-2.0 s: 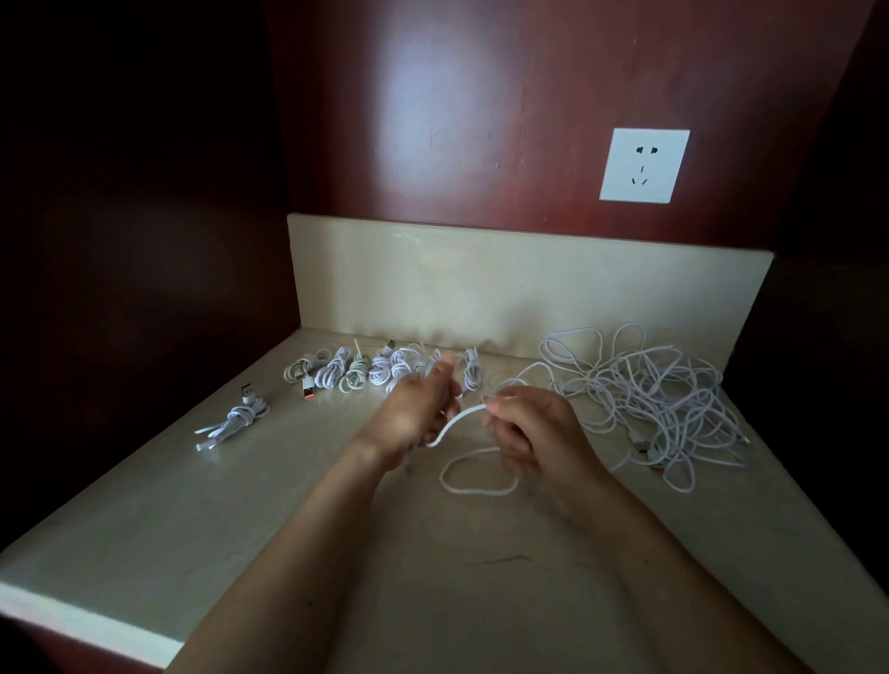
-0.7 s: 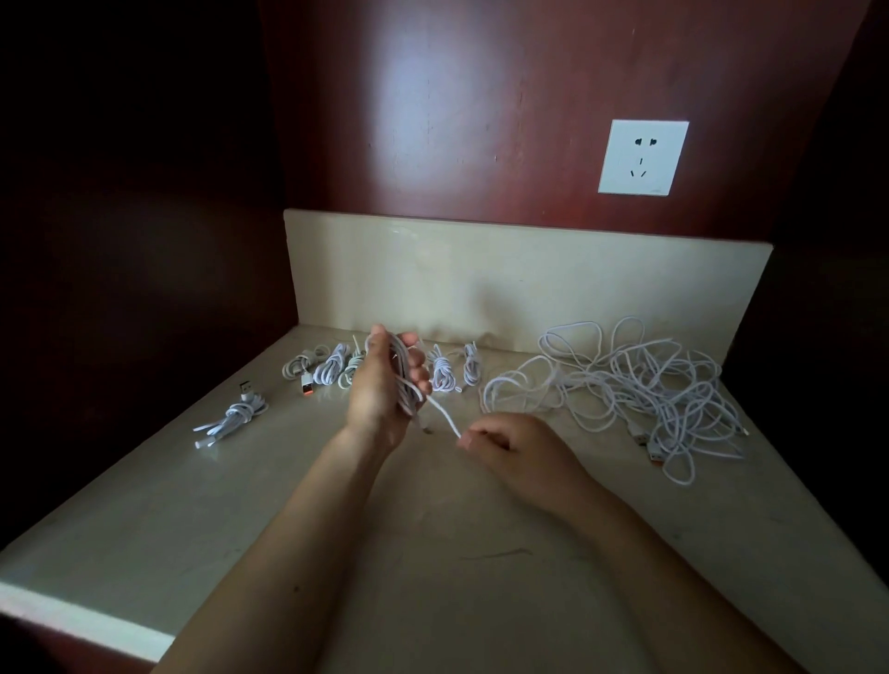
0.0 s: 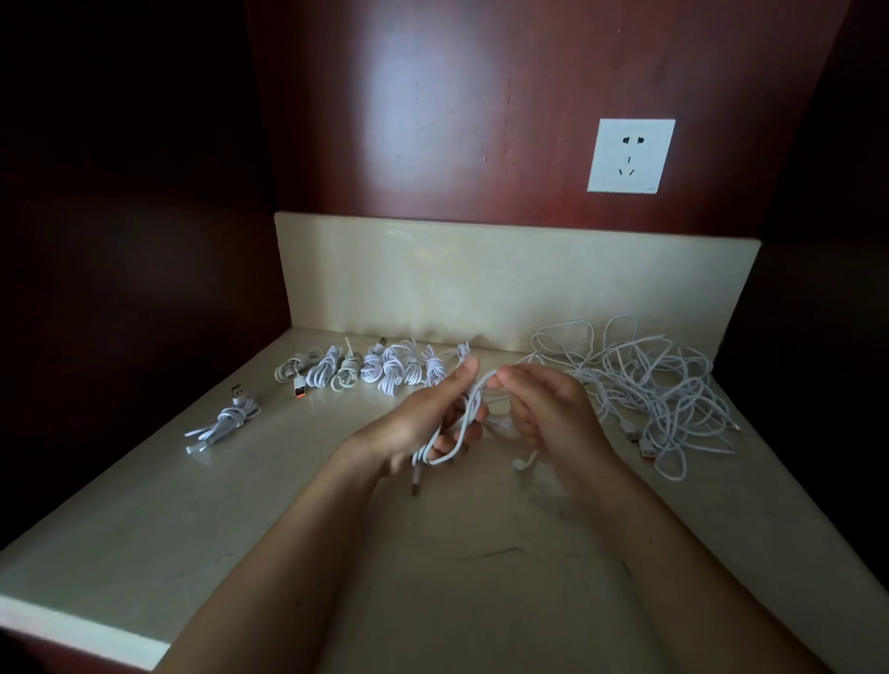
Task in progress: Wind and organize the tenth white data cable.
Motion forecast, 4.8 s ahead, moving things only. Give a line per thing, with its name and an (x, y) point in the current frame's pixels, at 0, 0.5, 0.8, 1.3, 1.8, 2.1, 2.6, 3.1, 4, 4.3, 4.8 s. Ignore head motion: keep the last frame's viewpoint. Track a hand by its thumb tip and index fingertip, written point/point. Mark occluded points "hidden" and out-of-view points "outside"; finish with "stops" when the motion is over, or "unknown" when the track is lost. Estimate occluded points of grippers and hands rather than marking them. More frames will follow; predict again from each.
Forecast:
white data cable: (456, 424) (435, 415) (441, 406) (448, 400) (463, 401) (473, 411) (479, 415) (502, 414) (490, 409) (490, 403) (473, 407)
left hand: (477, 355)/(480, 416) (441, 354)/(453, 384) (451, 354)/(467, 384) (452, 345)/(471, 371) (486, 384)/(503, 376) (487, 441)/(503, 422) (501, 434)/(508, 445) (512, 426)/(511, 423) (511, 418)/(490, 393) (487, 361)/(469, 393) (465, 367)/(441, 394)
right hand: (500, 371)/(488, 388) (522, 402)/(525, 413) (469, 430)/(488, 442) (449, 435)/(478, 456) (494, 389)/(493, 362) (491, 405)/(470, 391) (484, 417)/(480, 390) (492, 380)/(506, 408) (488, 368)/(492, 402) (489, 364)/(500, 393) (503, 388)/(500, 372)

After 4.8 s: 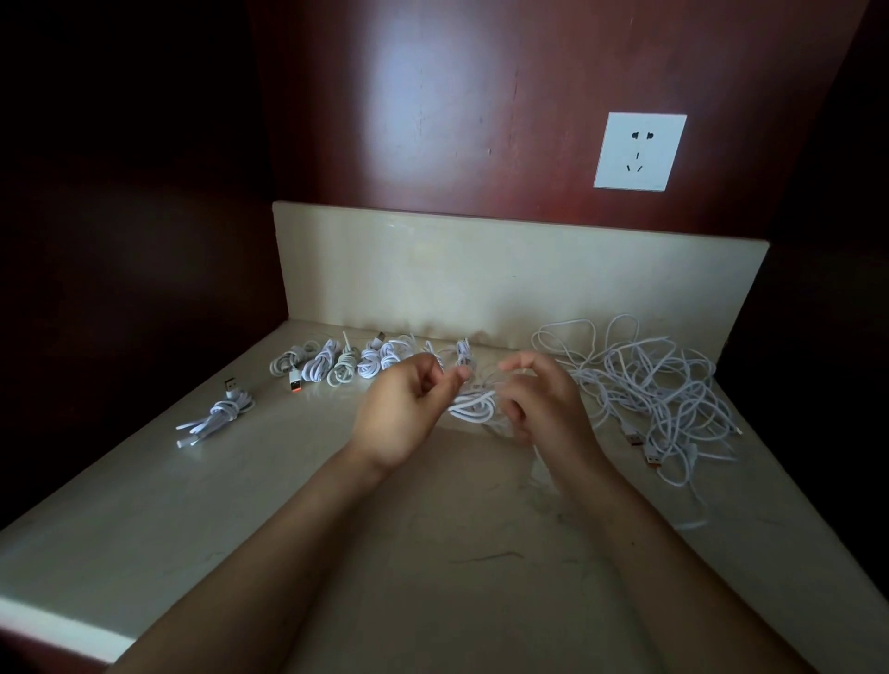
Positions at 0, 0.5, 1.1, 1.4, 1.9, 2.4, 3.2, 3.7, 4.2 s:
white data cable: (472, 406) (470, 401) (461, 405) (470, 421) (453, 379) (471, 420) (463, 417) (460, 390) (468, 428)
left hand: (464, 366)/(439, 393) (459, 359)/(433, 391) (457, 363)/(434, 391) (471, 368)/(441, 406) (431, 335)/(421, 378) (474, 375)/(447, 406) (458, 368)/(440, 395) (434, 340)/(436, 377) (468, 376)/(465, 367)
right hand: (502, 388)/(500, 371) (475, 401)/(469, 402) (469, 411)/(455, 436) (464, 388)/(476, 408) (447, 401)/(442, 429) (488, 371)/(478, 395) (471, 390)/(481, 411) (453, 413)/(449, 441) (462, 402)/(487, 419)

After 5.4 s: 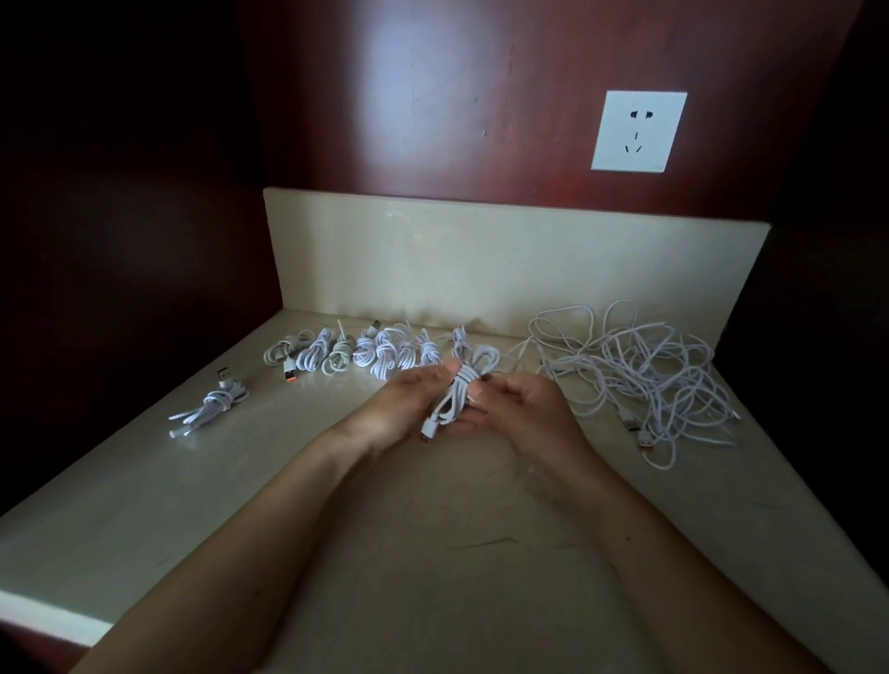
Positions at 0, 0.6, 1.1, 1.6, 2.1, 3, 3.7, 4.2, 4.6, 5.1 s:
white data cable: (460, 385) (474, 381) (491, 376) (455, 378) (453, 379) (477, 377) (483, 379) (472, 395) (468, 405) (299, 390)
left hand: (460, 362)/(482, 385) (489, 395)/(474, 371) (481, 382)/(506, 378) (457, 369)/(468, 365) (460, 372)/(468, 361) (471, 392)/(484, 362) (489, 395)/(496, 363) (490, 392)/(498, 388) (484, 411)/(461, 415) (285, 407)/(285, 380)
right hand: (468, 383)/(461, 397) (469, 359)/(474, 409) (493, 359)/(485, 365) (481, 390)/(490, 374) (473, 384)/(478, 378) (483, 384)/(500, 369) (487, 381)/(495, 376) (489, 366)/(487, 403) (485, 386)/(483, 403) (323, 368)/(319, 364)

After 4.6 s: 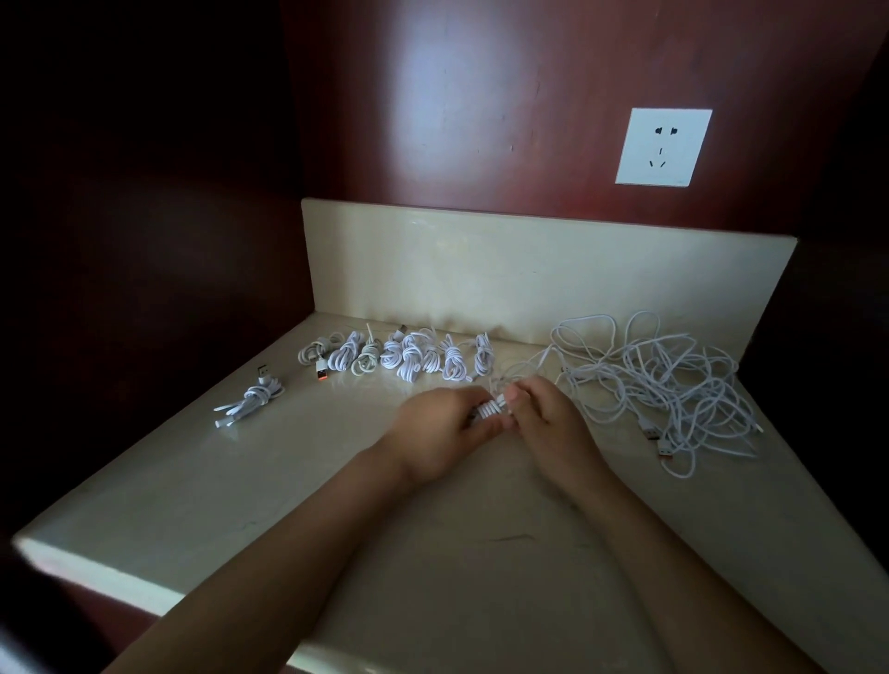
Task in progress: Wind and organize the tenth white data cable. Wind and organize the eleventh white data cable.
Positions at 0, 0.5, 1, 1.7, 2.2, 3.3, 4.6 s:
white data cable: (490, 407) (333, 387) (286, 394) (276, 396) stops
white data cable: hidden hidden hidden hidden (560, 429) (509, 376) (473, 407)
left hand: (505, 413)/(483, 417) (321, 402)/(320, 377) (284, 415)/(272, 406) (425, 411)/(430, 401) (538, 419)/(554, 412) (498, 364)/(503, 369) (440, 336)/(450, 357)
right hand: (507, 390)/(505, 406) (355, 367)/(350, 364) (314, 378)/(302, 357) (464, 409)/(451, 395) (583, 428)/(568, 414) (530, 414)/(529, 426) (495, 399)/(526, 419)

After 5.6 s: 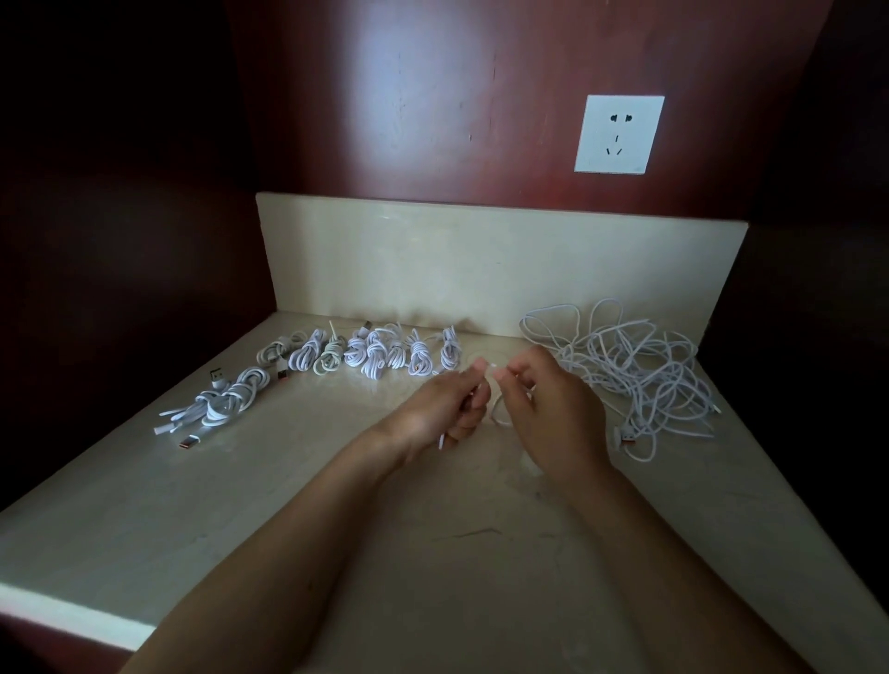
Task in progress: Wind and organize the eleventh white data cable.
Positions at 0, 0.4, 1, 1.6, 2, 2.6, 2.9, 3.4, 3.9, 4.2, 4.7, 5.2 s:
white data cable: (472, 396) (444, 347) (403, 420) (454, 403) (463, 389) (439, 373) (414, 402) (434, 407) (466, 392) (445, 357) (411, 397) (436, 396)
left hand: (483, 355)/(478, 402) (410, 326)/(452, 355) (372, 323)/(382, 358) (462, 392)/(475, 417) (484, 369)/(465, 410) (420, 329)/(455, 348) (354, 315)/(372, 339) (441, 337)/(445, 404) (480, 361)/(461, 409) (424, 327)/(460, 354) (367, 314)/(389, 345) (391, 317)/(397, 355)
right hand: (498, 369)/(512, 376) (489, 385)/(489, 390) (440, 451)/(438, 446) (480, 372)/(481, 373) (499, 376)/(496, 377) (469, 390)/(474, 395) (453, 415)/(461, 419) (453, 391)/(451, 395) (493, 375)/(490, 376) (477, 385)/(483, 396) (442, 412)/(467, 431) (475, 387)/(483, 415)

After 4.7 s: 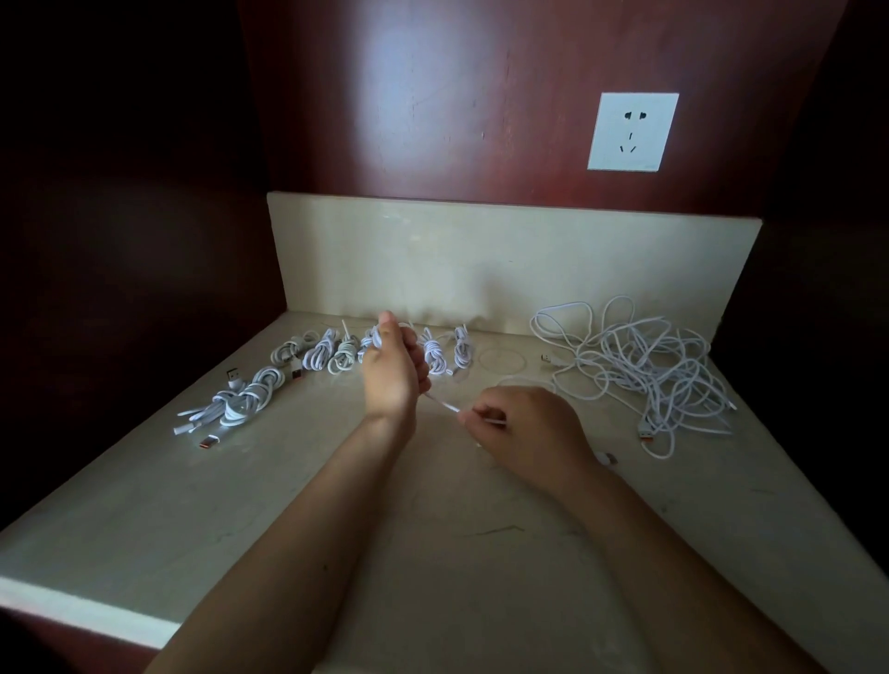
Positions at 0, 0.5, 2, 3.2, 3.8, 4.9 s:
white data cable: (431, 395) (457, 394) (426, 368) (441, 410) (472, 408) (445, 407)
left hand: (386, 313)/(408, 344) (409, 315)/(416, 353) (398, 319)/(428, 341) (431, 328)/(429, 369) (502, 355)/(488, 402) (429, 324)/(430, 366)
right hand: (464, 409)/(487, 429) (496, 384)/(506, 412) (519, 390)/(502, 404) (482, 395)/(482, 409) (511, 368)/(508, 375) (467, 411)/(472, 429)

